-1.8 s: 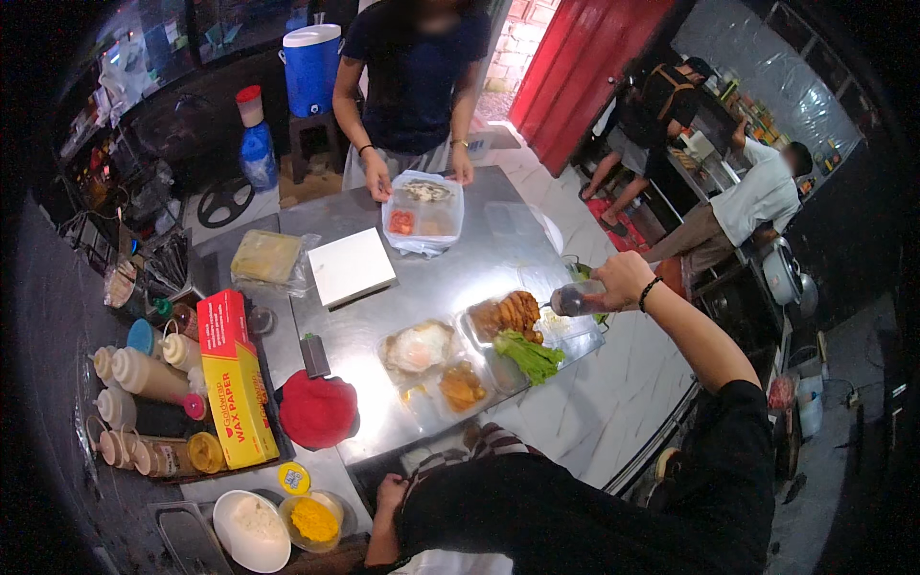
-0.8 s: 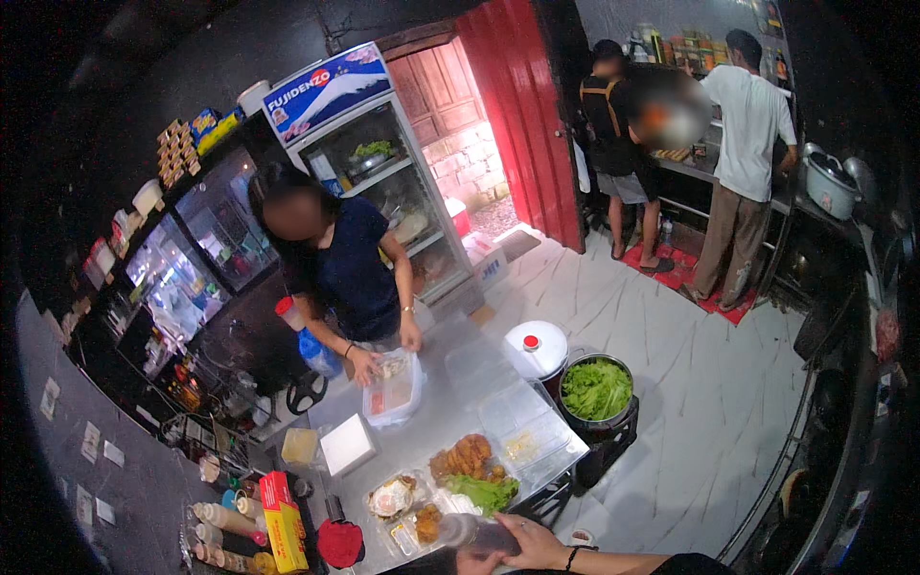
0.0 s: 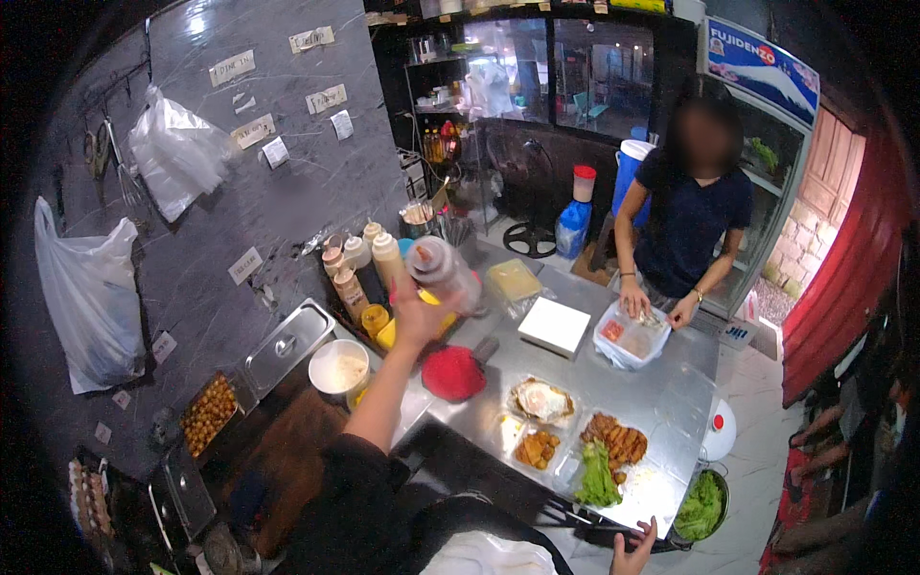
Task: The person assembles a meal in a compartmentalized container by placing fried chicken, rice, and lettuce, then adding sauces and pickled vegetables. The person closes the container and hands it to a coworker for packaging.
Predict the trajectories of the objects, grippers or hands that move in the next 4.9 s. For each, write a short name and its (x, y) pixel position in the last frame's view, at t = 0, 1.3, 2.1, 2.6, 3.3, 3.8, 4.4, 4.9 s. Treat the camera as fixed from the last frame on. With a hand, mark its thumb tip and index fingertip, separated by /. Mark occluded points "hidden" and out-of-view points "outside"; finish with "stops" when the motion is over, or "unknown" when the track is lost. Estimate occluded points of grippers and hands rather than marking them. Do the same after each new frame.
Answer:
dark sauce squeeze bottle: (443, 276) hidden (379, 270) stops
large white sauce squeeze bottle: (388, 262) (399, 275) (407, 200) (528, 374) (559, 456) (578, 448) (585, 427) (601, 432)
left hand: (461, 293)/(424, 257) (397, 252)/(391, 243) (407, 189)/(395, 158) (520, 363)/(525, 315) (464, 417)/(474, 395) stops
right hand: (618, 537)/(652, 519) (558, 478)/(578, 462) (528, 449)/(542, 427) (506, 396)/(558, 361) (539, 455)/(564, 427) (548, 446)/(565, 423) (552, 426)/(566, 411) (569, 432)/(579, 418)

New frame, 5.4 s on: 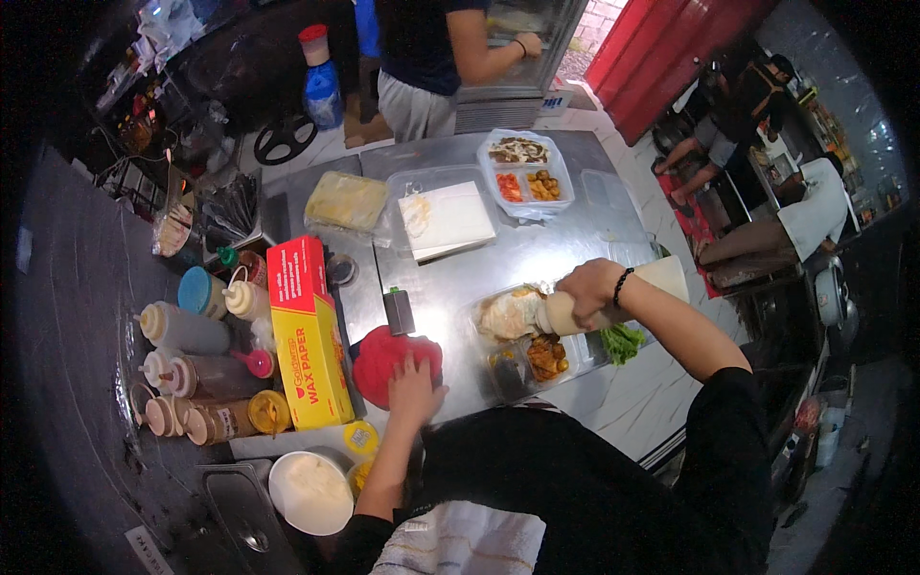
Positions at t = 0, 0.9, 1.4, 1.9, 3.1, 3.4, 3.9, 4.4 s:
large white sauce squeeze bottle: (615, 298) (634, 288) (651, 287) (661, 272) (684, 288) (697, 302) (402, 264) (157, 295)
left hand: (445, 388)/(424, 359) (438, 388)/(415, 358) (438, 383)/(413, 359) (436, 383)/(410, 359) (425, 376)/(403, 358) (557, 364)/(529, 333) (471, 290)/(348, 267) (183, 269)/(123, 314)
right hand: (589, 317)/(578, 301) (623, 304)/(599, 278) (641, 311)/(610, 291) (648, 290)/(629, 270) (679, 300)/(660, 276) (699, 311)/(691, 262) (615, 366)/(651, 245) (615, 342)/(635, 276)

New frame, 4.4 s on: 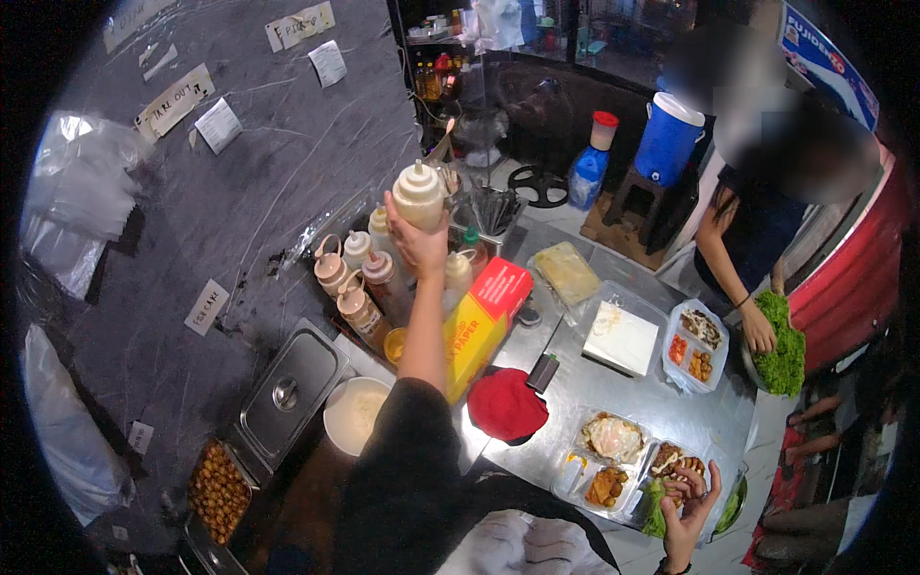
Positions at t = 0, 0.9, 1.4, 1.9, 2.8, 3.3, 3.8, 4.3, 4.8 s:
large white sauce squeeze bottle: (420, 208) (412, 266) stops
peach-colored sauce squeeze bottle: (335, 276) (335, 276) (318, 279) (357, 375) outside outside outside outside outside
left hand: (445, 213)/(384, 193) (314, 251)/(276, 251) (325, 267)/(303, 257) (404, 375)/(364, 299) outside outside outside outside outside
right hand: (666, 496)/(714, 460) (672, 478)/(704, 450) (642, 478)/(664, 447) (619, 496)/(636, 474) outside/(707, 570) outside outside outside outside

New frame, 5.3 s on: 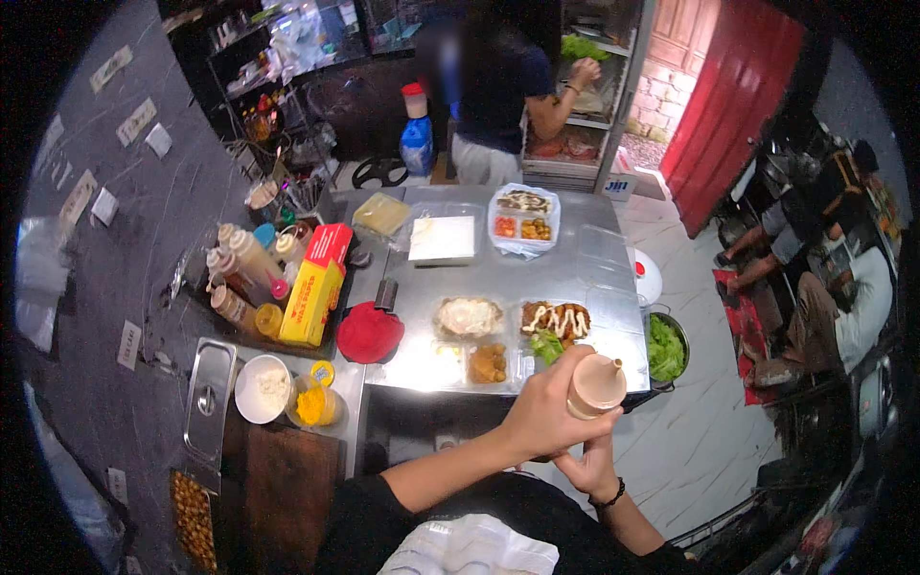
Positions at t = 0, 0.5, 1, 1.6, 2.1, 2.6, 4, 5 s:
peach-colored sauce squeeze bottle: (594, 391) (524, 351) (532, 352) (550, 324) (581, 330) (571, 327) (159, 294) (204, 291)
left hand: (615, 414)/(596, 355) (443, 315)/(435, 296) (401, 378)/(391, 351) (400, 375)/(391, 351) (399, 375)/(391, 349) (399, 374)/(387, 348) (172, 296)/(145, 306) (192, 339)/(176, 340)
right hand: (554, 445)/(579, 394) (496, 364)/(521, 303) (494, 368)/(498, 317) (504, 341)/(493, 295) (532, 346)/(521, 299) (524, 339)/(516, 293) (454, 347)/(467, 301) (458, 398)/(458, 371)

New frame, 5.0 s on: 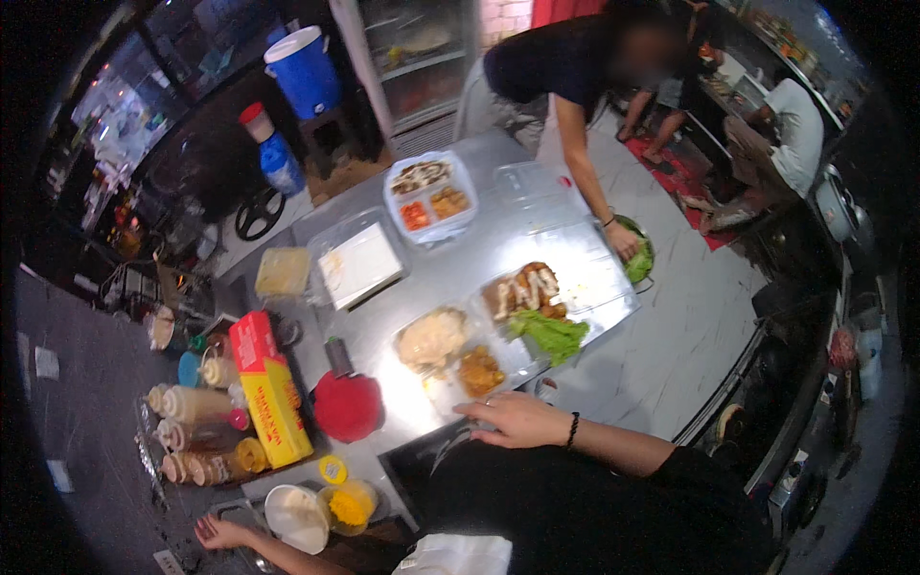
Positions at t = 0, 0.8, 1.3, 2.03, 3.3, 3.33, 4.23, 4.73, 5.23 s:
green lettuce leaf: hidden hidden (446, 172) (446, 172) (446, 172) (446, 172) (432, 189) stops
left hand: (204, 515)/(194, 526) (446, 441)/(422, 436) (487, 499)/(473, 495) (455, 469)/(446, 464) (530, 482)/(513, 484) (529, 481)/(516, 484) (466, 461)/(457, 461) (475, 506)/(469, 509) (465, 496)/(458, 498)
right hand: (478, 435)/(460, 408) (598, 385)/(585, 371) (556, 363)/(545, 353) (561, 360)/(553, 354) (577, 241)/(571, 230) (573, 245)/(564, 235) (456, 221)/(447, 219) (434, 178)/(428, 179) (439, 165)/(436, 144)

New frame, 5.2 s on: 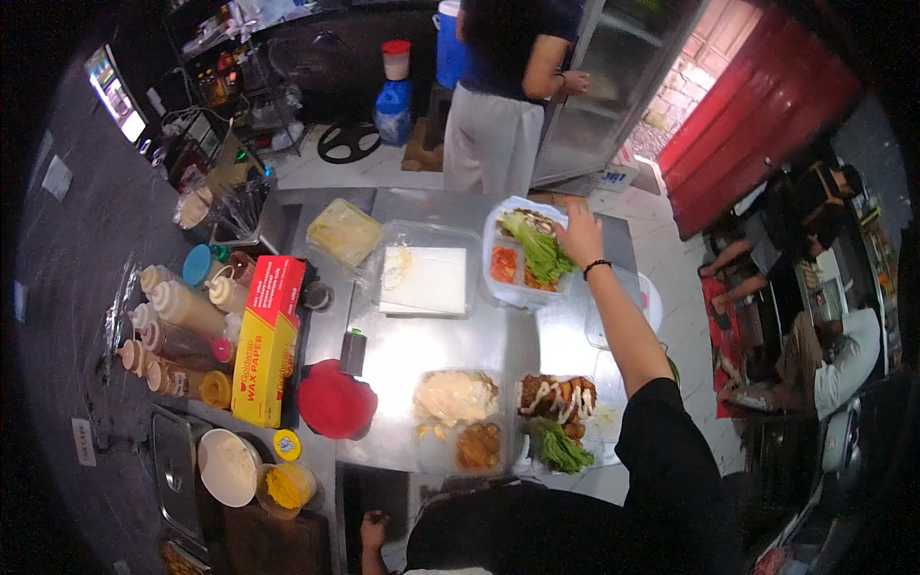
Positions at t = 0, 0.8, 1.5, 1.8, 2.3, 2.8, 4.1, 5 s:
left hand: (387, 518)/(380, 514) (438, 481)/(429, 473) (457, 530)/(446, 526) (435, 506)/(430, 496) (367, 420)/(352, 403) (365, 422)/(342, 396) outside unknown
right hand: (558, 227)/(567, 206) (644, 404)/(647, 402) (639, 380)/(639, 370) (657, 387)/(660, 377) (582, 508)/(591, 495) (568, 526)/(567, 522) (575, 458)/(573, 450) (607, 498)/(604, 499)

